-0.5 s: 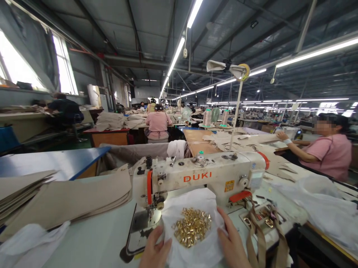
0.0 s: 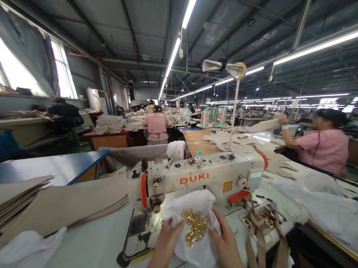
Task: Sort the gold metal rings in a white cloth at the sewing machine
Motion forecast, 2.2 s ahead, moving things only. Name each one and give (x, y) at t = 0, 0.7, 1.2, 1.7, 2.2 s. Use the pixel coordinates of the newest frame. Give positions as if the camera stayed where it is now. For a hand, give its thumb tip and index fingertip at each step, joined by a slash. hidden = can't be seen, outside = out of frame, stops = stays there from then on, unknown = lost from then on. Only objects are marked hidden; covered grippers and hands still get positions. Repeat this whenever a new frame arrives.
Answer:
white cloth with gold metal rings: (194, 226) (191, 209) (191, 215) (196, 217) (196, 217)
crumpled empty white cloth: (31, 250) (31, 250) (31, 250) outside hidden
left hand: (180, 220)/(176, 219) (178, 214)/(177, 204) (173, 236)/(174, 217) outside/(31, 267) unknown
right hand: (213, 230)/(211, 209) (206, 205)/(201, 193) (213, 227)/(204, 211) (195, 256)/(188, 248) (198, 254)/(192, 247)

